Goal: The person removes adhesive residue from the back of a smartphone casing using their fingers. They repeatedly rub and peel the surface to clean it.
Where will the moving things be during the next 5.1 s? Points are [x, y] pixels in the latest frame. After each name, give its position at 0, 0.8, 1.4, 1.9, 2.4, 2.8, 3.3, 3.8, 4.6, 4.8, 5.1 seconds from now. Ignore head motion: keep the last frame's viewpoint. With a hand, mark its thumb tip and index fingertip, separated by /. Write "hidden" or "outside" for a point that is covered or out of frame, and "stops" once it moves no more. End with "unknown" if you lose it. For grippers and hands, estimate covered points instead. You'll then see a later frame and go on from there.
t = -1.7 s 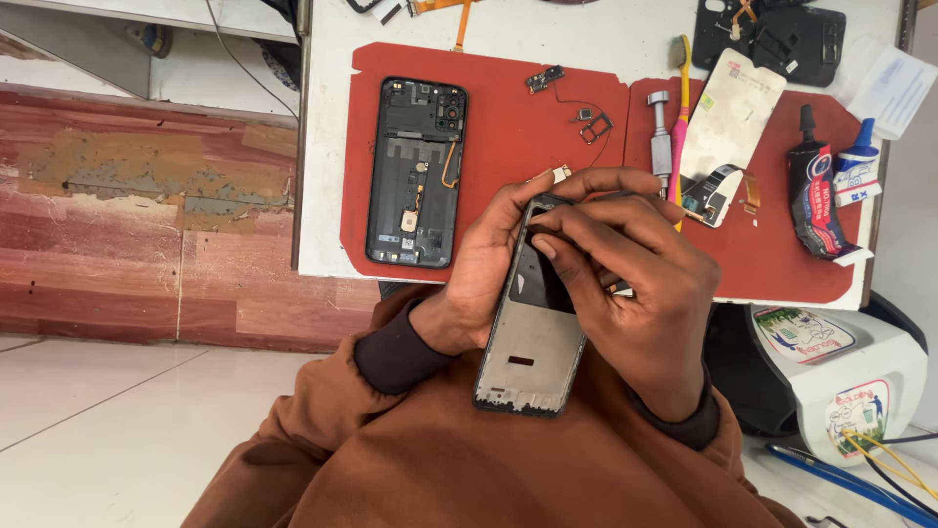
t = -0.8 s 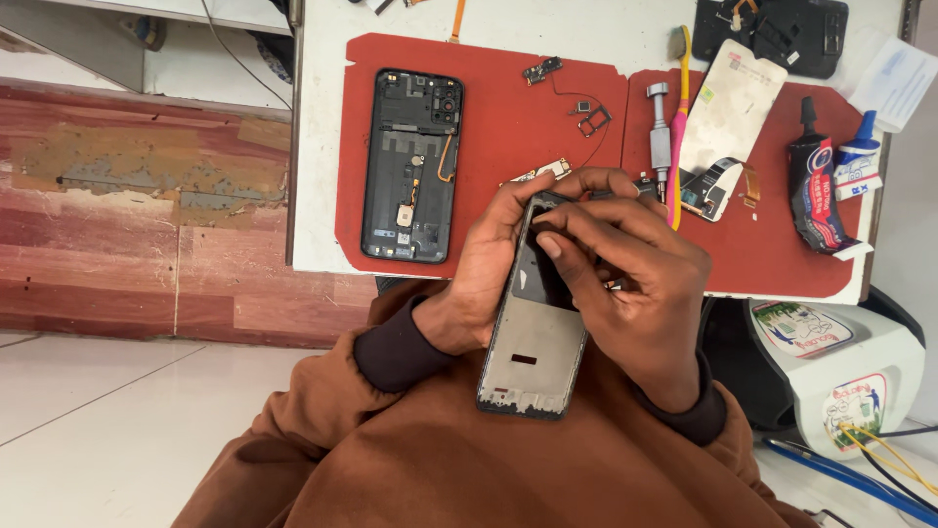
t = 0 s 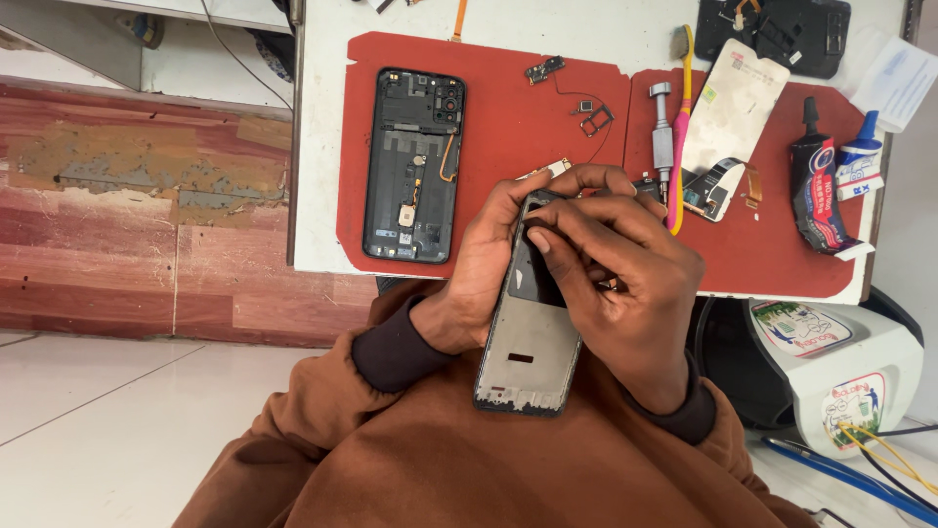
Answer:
left hand: [527, 176]/[569, 203] [528, 181]/[573, 197] [537, 175]/[585, 211] [536, 178]/[597, 204] [560, 164]/[599, 211] [552, 167]/[583, 200] [549, 183]/[590, 212] [534, 180]/[578, 213] [544, 177]/[574, 220] [538, 170]/[565, 204] [537, 167]/[564, 203]
right hand: [537, 235]/[550, 206] [542, 242]/[548, 217] [547, 245]/[556, 218] [533, 248]/[539, 224] [554, 245]/[562, 218] [544, 247]/[556, 221] [541, 272]/[540, 247] [532, 252]/[536, 230] [539, 268]/[542, 246] [543, 259]/[549, 235] [542, 249]/[548, 225]

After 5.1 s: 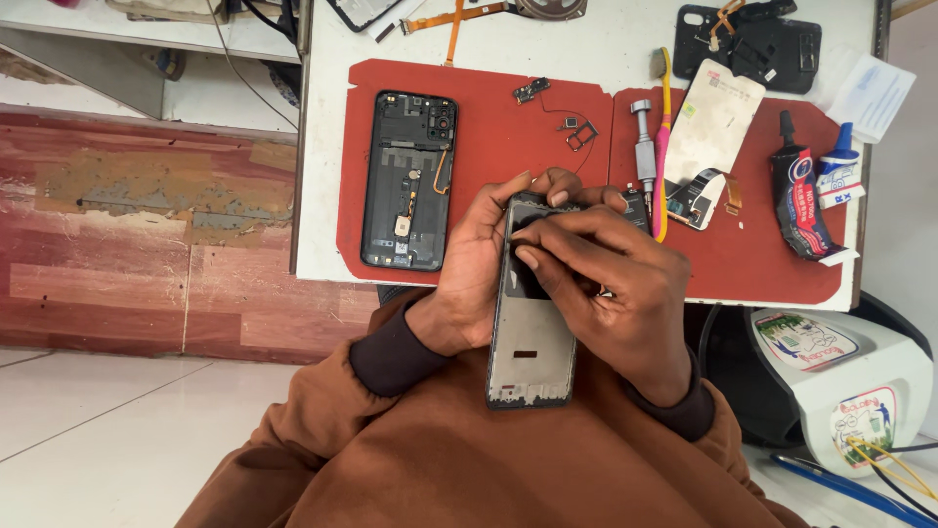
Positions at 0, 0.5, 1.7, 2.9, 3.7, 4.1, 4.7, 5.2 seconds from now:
left hand: [520, 176]/[546, 208] [517, 178]/[543, 210] [518, 176]/[539, 219] [523, 181]/[537, 223] [518, 180]/[536, 215] [517, 186]/[535, 219] stops
right hand: [527, 252]/[530, 228] [524, 250]/[528, 226] [519, 252]/[525, 228] [517, 260]/[525, 235] [517, 270]/[518, 250] [513, 284]/[512, 264] [521, 262]/[527, 236] [518, 273]/[519, 250]

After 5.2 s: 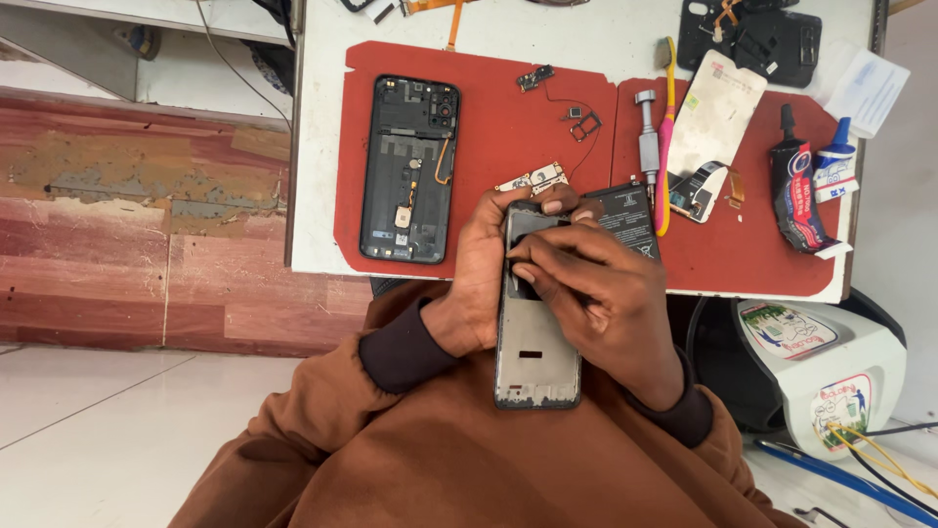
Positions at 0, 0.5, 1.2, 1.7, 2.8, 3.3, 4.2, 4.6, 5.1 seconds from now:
left hand: [522, 187]/[543, 219] [525, 186]/[543, 218] [532, 179]/[549, 217] [534, 177]/[551, 213] [525, 157]/[549, 196] [523, 157]/[541, 207] [500, 130]/[522, 204] [514, 147]/[519, 201] [520, 149]/[518, 199]

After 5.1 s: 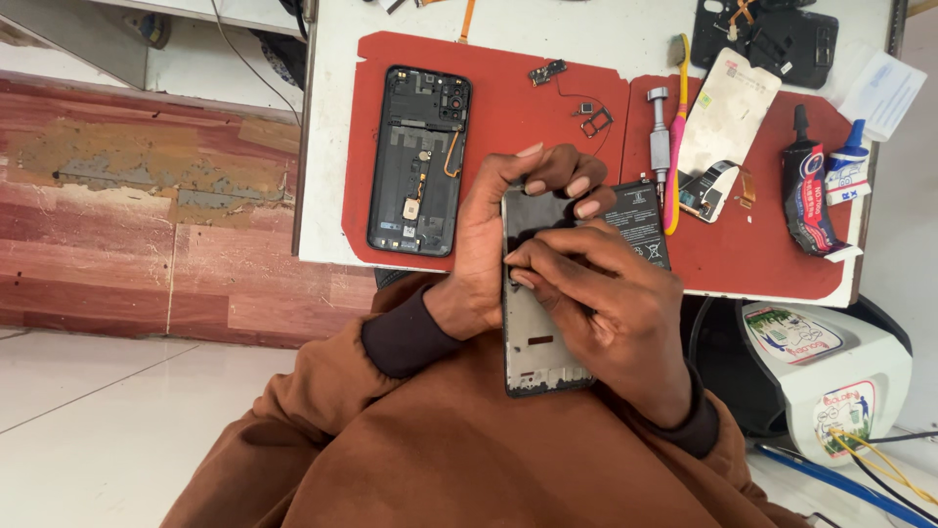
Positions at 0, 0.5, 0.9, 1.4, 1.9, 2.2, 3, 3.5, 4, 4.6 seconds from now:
smartphone midframe with grey metal plate and black patch: [548, 292] [556, 297] [557, 297] [563, 304] [566, 301] [564, 301] stops
left hand: [531, 144]/[528, 194] [542, 157]/[536, 204] [543, 159]/[537, 206] [552, 171]/[539, 211] [555, 167]/[544, 209] [551, 165]/[543, 206] [543, 163]/[539, 201] stops
right hand: [522, 275]/[525, 250] [532, 281]/[536, 259] [529, 278]/[534, 258] [536, 294]/[535, 267] [560, 303]/[539, 293] [540, 286]/[542, 264] [531, 288]/[536, 263] [528, 285]/[536, 263] [525, 294]/[530, 268] [550, 288]/[541, 270]

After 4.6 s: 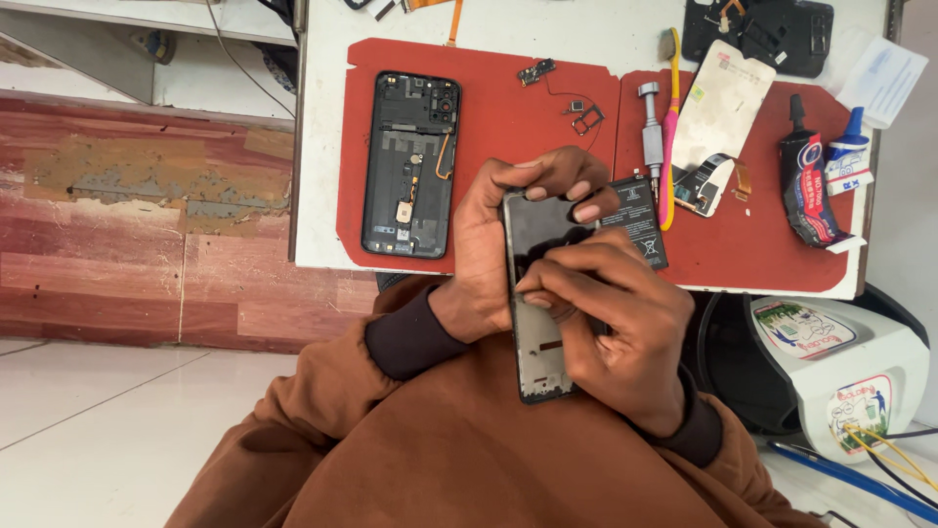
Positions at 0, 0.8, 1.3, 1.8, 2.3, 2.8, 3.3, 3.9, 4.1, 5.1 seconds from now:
smartphone midframe with grey metal plate and black patch: [554, 295] [548, 290] [538, 279] [513, 281] [553, 254] [551, 202] [553, 219] [563, 216] stops
left hand: [529, 160]/[527, 202] [519, 162]/[519, 208] [513, 153]/[511, 196] [480, 114]/[505, 185] [506, 112]/[559, 104] [438, 107]/[598, 119] [478, 108]/[610, 130] [493, 112]/[614, 117] [493, 110]/[592, 84] [499, 122]/[592, 109]
right hand: [546, 286]/[536, 268] [527, 308]/[534, 280] [575, 267]/[566, 269] [886, 217]/[892, 215] [781, 229]/[819, 202] [608, 264]/[606, 258] [757, 233]/[775, 198] [567, 231]/[571, 195] [545, 231]/[556, 198] [539, 233]/[542, 206]

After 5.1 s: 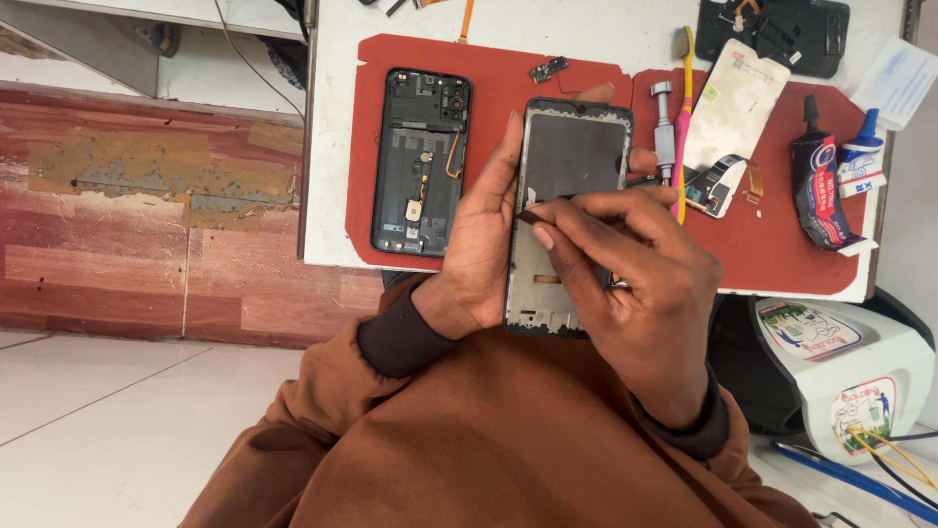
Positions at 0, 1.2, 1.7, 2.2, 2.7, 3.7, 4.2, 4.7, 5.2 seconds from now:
smartphone midframe with grey metal plate and black patch: [569, 221] [569, 226] [566, 228] [566, 231] [566, 241] [581, 242] [581, 242] [569, 242] [570, 240]
left hand: [505, 120]/[598, 109] [512, 122]/[608, 112] [515, 120]/[602, 121] [512, 126]/[600, 124] [511, 138]/[601, 133] [531, 138]/[626, 149] [528, 138]/[624, 143] [525, 136]/[616, 140] [528, 136]/[619, 135]
right hand: [544, 231]/[548, 205] [546, 236]/[542, 212] [544, 235]/[543, 209] [539, 238]/[543, 212] [538, 261]/[536, 240] [565, 262]/[559, 238] [558, 261]/[555, 240] [547, 273]/[540, 254] [545, 281]/[541, 263]

